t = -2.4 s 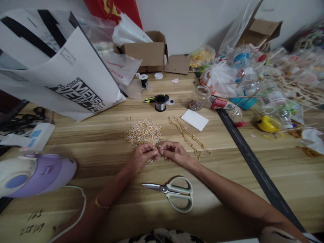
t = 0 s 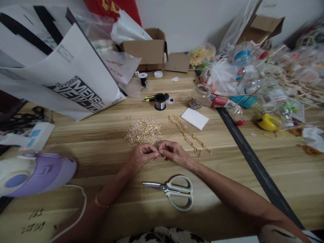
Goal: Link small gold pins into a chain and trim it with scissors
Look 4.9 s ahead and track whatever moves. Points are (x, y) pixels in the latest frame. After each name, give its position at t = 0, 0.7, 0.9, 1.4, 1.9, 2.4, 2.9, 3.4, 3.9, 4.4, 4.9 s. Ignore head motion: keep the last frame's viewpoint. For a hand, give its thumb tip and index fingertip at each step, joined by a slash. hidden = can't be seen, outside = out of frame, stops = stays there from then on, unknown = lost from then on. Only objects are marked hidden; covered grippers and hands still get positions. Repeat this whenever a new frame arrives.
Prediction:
left hand: (162, 155)/(158, 155) (159, 152)/(156, 154) (159, 153)/(156, 153) (159, 153)/(156, 153) (158, 152)/(157, 152) (158, 151)/(157, 151) stops

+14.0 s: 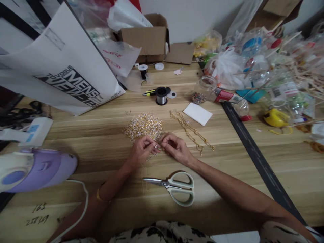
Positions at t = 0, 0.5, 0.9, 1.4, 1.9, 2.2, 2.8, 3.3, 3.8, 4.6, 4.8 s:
left hand: (159, 144)/(155, 146) (157, 145)/(153, 146) (157, 143)/(153, 145) (155, 142)/(151, 144) (157, 144)/(153, 145) (156, 143)/(154, 145) (159, 144)/(156, 146) (159, 145)/(156, 147) (156, 142)/(155, 143) (161, 151)/(159, 149) (160, 150)/(160, 149)
right hand: (162, 144)/(164, 147) (161, 147)/(163, 149) (162, 144)/(164, 146) (165, 144)/(165, 140) (161, 151)/(157, 145) (161, 149)/(159, 151) stops

